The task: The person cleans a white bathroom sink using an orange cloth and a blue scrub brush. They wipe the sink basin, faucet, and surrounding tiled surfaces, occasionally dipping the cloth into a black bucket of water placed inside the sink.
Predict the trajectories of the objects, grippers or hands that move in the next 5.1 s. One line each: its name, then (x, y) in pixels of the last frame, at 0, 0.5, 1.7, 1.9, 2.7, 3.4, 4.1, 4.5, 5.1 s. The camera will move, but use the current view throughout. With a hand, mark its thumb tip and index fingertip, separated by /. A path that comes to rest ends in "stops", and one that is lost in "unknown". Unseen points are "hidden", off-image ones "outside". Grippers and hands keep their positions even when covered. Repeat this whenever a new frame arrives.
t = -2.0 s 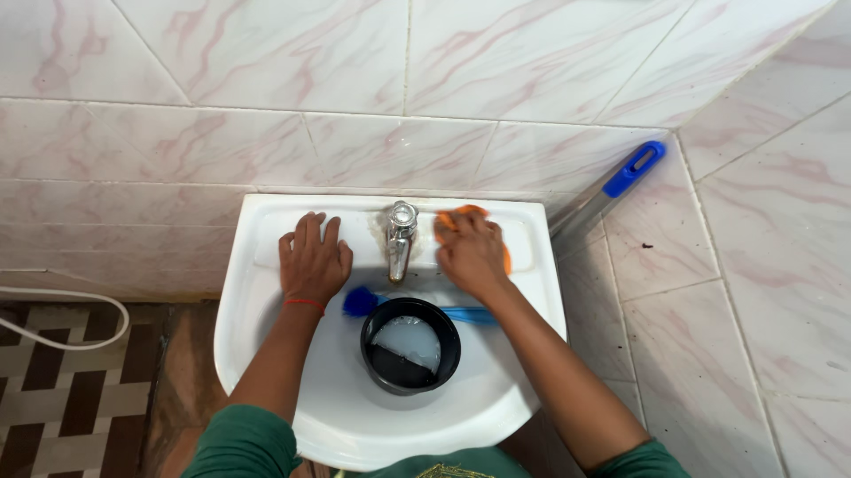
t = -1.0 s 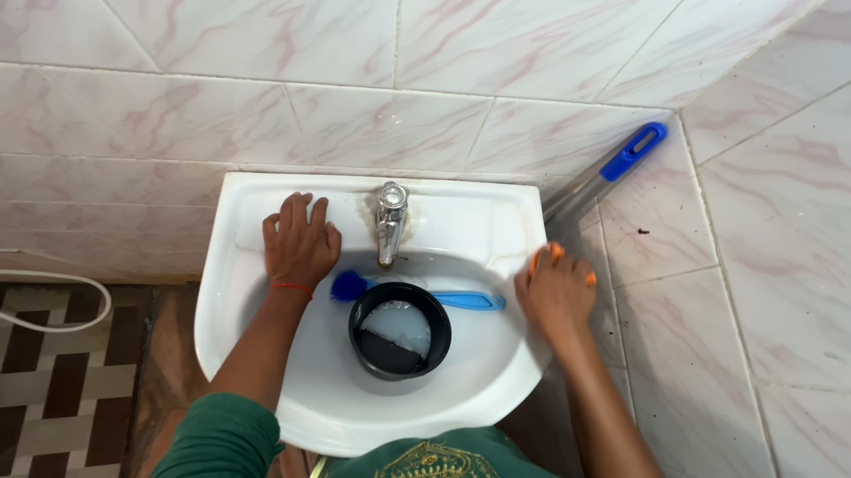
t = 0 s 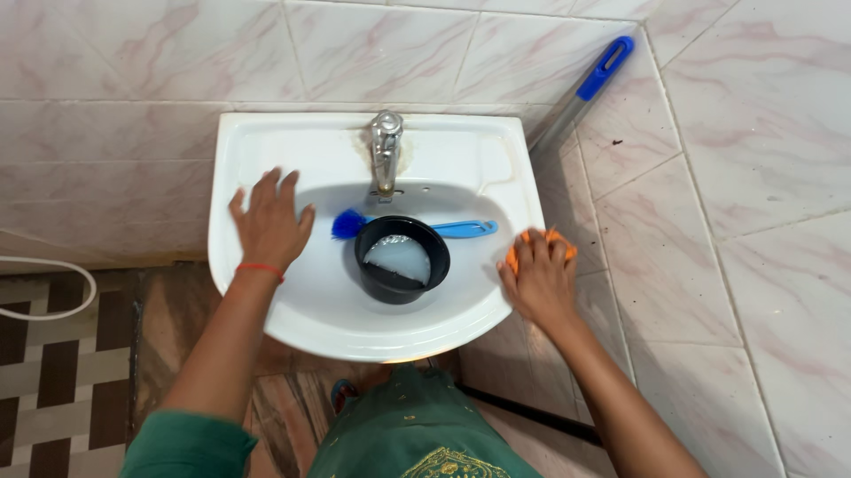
orange cloth: (540, 247) (317, 306) (264, 268) (283, 316) (288, 154) (283, 202) (284, 248) (300, 280) (330, 307)
left hand: (310, 209)/(293, 177) (268, 236)/(267, 216) (178, 227)/(245, 208) (211, 222)/(248, 203) (248, 209)/(223, 201) (226, 191)/(231, 192) (230, 195)/(228, 186) (243, 196)/(229, 186) (279, 211)/(220, 186)
right hand: (501, 269)/(520, 240) (278, 339)/(293, 303) (249, 297)/(243, 248) (285, 330)/(264, 295) (259, 170)/(252, 165) (270, 229)/(262, 223) (274, 252)/(274, 246) (281, 277)/(283, 274) (304, 305)/(305, 302)

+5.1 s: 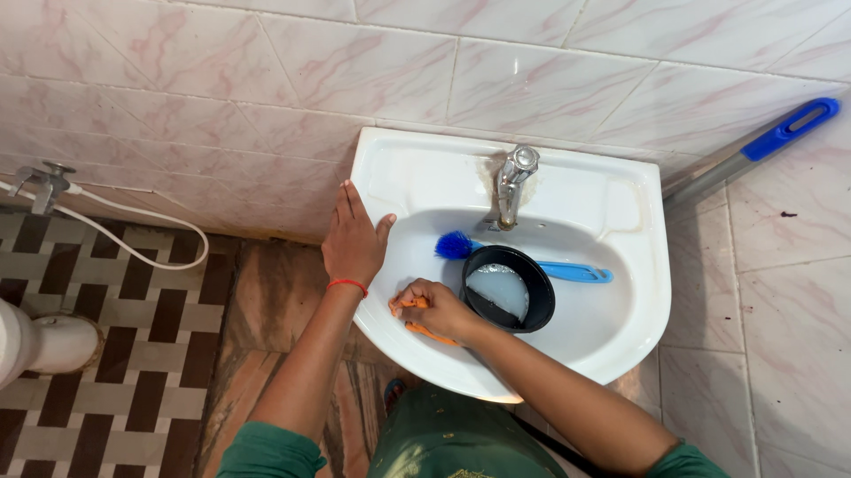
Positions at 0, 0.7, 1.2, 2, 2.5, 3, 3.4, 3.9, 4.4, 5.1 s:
orange cloth: (423, 319) (402, 271) (470, 353) (593, 324) (558, 329) (547, 327) (568, 315) (592, 301) (576, 289) (555, 273)
small black bucket: (507, 289) (507, 289) (507, 289) (499, 299) (446, 235) (423, 177) stops
blue scrub brush: (541, 267) (541, 267) (541, 267) (541, 267) (541, 267) (541, 267) (521, 269) (530, 275) (633, 216) (622, 204)
left hand: (394, 217)/(345, 184) (401, 218)/(347, 184) (400, 244)/(372, 197) (450, 296)/(456, 292) (392, 239)/(396, 232) (387, 189)/(372, 182) (419, 245)/(406, 248) (440, 274)/(432, 275) (442, 275)/(435, 267) (445, 274)/(436, 264)
right hand: (398, 312)/(400, 309) (392, 276)/(397, 275) (445, 347)/(443, 348) (562, 297)/(555, 299) (528, 306)/(521, 305) (518, 314)/(513, 307) (532, 277)/(533, 253) (543, 281)/(537, 263) (639, 224)/(649, 215) (551, 280)/(565, 265)

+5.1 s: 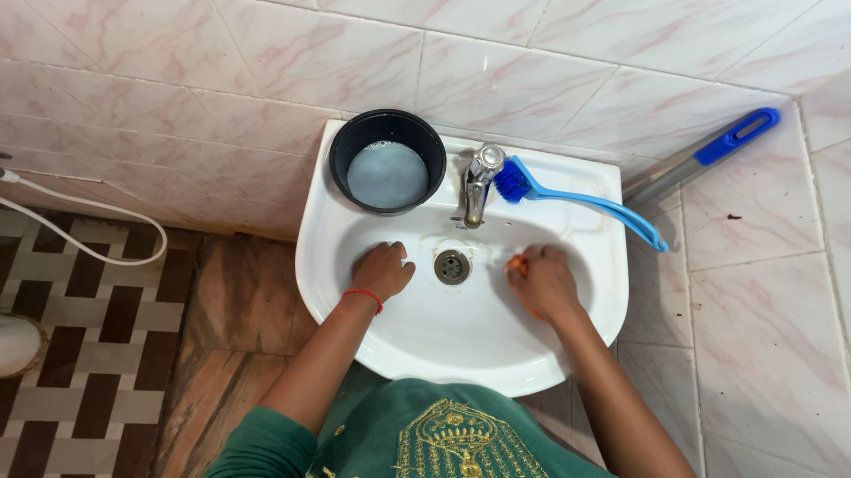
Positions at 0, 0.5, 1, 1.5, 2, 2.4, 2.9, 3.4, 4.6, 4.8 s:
orange cloth: (516, 266) (430, 269) (456, 259) (474, 261) (477, 280) (466, 297) (456, 289) (463, 258) (456, 281) (456, 285)
left hand: (409, 265)/(401, 256) (408, 261)/(402, 250) (411, 263)/(403, 251) (413, 266)/(404, 253) (425, 266)/(415, 250) (443, 291)/(441, 286) (446, 290)/(445, 267) (423, 244)/(439, 252) (445, 262)/(457, 249) (447, 265)/(464, 257)
right hand: (512, 272)/(525, 258) (406, 298)/(404, 264) (444, 275)/(447, 260) (456, 279)/(453, 272) (471, 269)/(468, 250) (477, 270)/(467, 274) (473, 286)/(479, 275) (474, 287)/(480, 275) (459, 314)/(465, 279) (449, 293)/(467, 270)

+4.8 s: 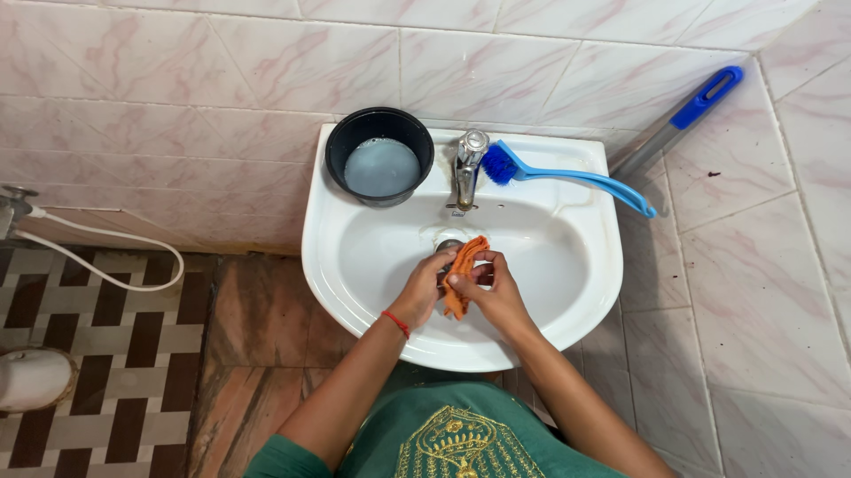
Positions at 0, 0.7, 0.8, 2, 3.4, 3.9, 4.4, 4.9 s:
orange cloth: (461, 274) (471, 263) (479, 265) (459, 264) (470, 281) (474, 273) (468, 264) (474, 285)
left hand: (451, 255)/(467, 247) (474, 295)/(466, 246) (480, 300)/(468, 246) (431, 230)/(443, 241) (471, 271)/(481, 265) (442, 255)/(448, 247) (453, 254)/(460, 246) (395, 253)/(394, 237)
right hand: (455, 281)/(471, 258) (478, 278)/(478, 255) (476, 280)/(479, 254) (465, 293)/(475, 262) (488, 315)/(486, 304) (494, 266)/(494, 261) (484, 263)/(495, 238) (503, 315)/(483, 290)

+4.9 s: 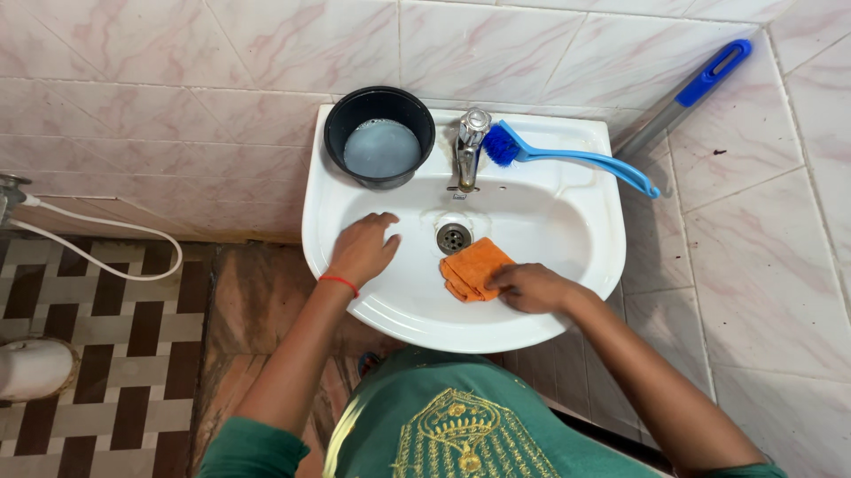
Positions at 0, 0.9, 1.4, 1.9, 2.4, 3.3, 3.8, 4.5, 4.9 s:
orange cloth: (476, 270) (523, 248) (507, 275) (412, 297) (408, 287) (359, 286) (352, 268) (432, 313) (439, 308)
left hand: (396, 238)/(395, 222) (391, 235)/(382, 219) (395, 225)/(384, 215) (398, 225)/(385, 216) (399, 224)/(385, 217) (337, 217)/(342, 196) (302, 220)/(314, 186) (346, 223)/(345, 193) (370, 235)/(364, 221)
right hand: (505, 299)/(484, 275) (487, 270)/(489, 239) (483, 304)/(472, 293) (394, 313)/(385, 284) (384, 295)/(386, 273) (355, 305)/(342, 285) (349, 284)/(336, 266) (438, 328)/(418, 328) (440, 330)/(422, 316)

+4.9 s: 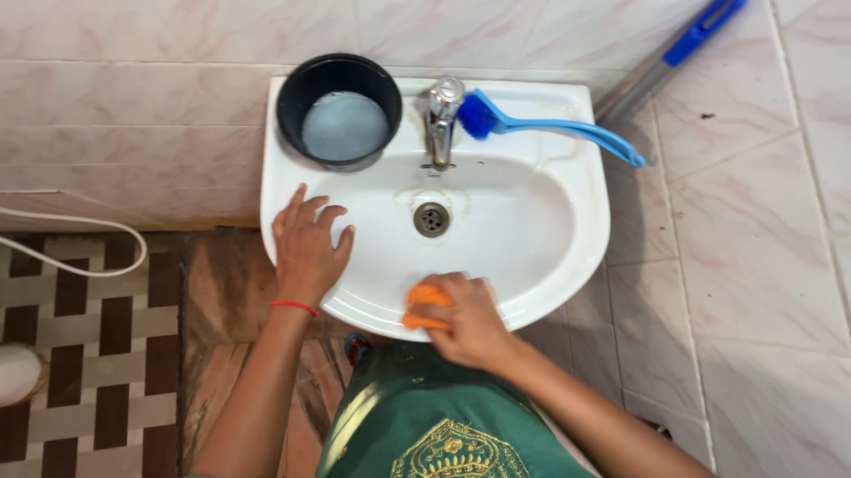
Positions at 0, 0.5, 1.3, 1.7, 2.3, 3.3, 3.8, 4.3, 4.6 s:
orange cloth: (428, 305) (414, 285) (546, 262) (437, 269) (443, 92) (437, 144) (462, 134) (459, 237) (501, 219)
left hand: (349, 230)/(342, 214) (353, 234)/(345, 218) (363, 243)/(353, 226) (406, 240)/(398, 227) (445, 177)/(438, 153) (407, 146)/(444, 150) (430, 148)/(438, 127) (445, 166)/(444, 143) (400, 243)/(392, 222)
right hand: (430, 328)/(410, 315) (403, 309)/(394, 292) (521, 284)/(518, 262) (423, 265)/(413, 262) (425, 100)/(436, 84) (431, 176)/(448, 129) (454, 165)/(446, 121) (450, 220)/(444, 224) (471, 257)/(488, 211)

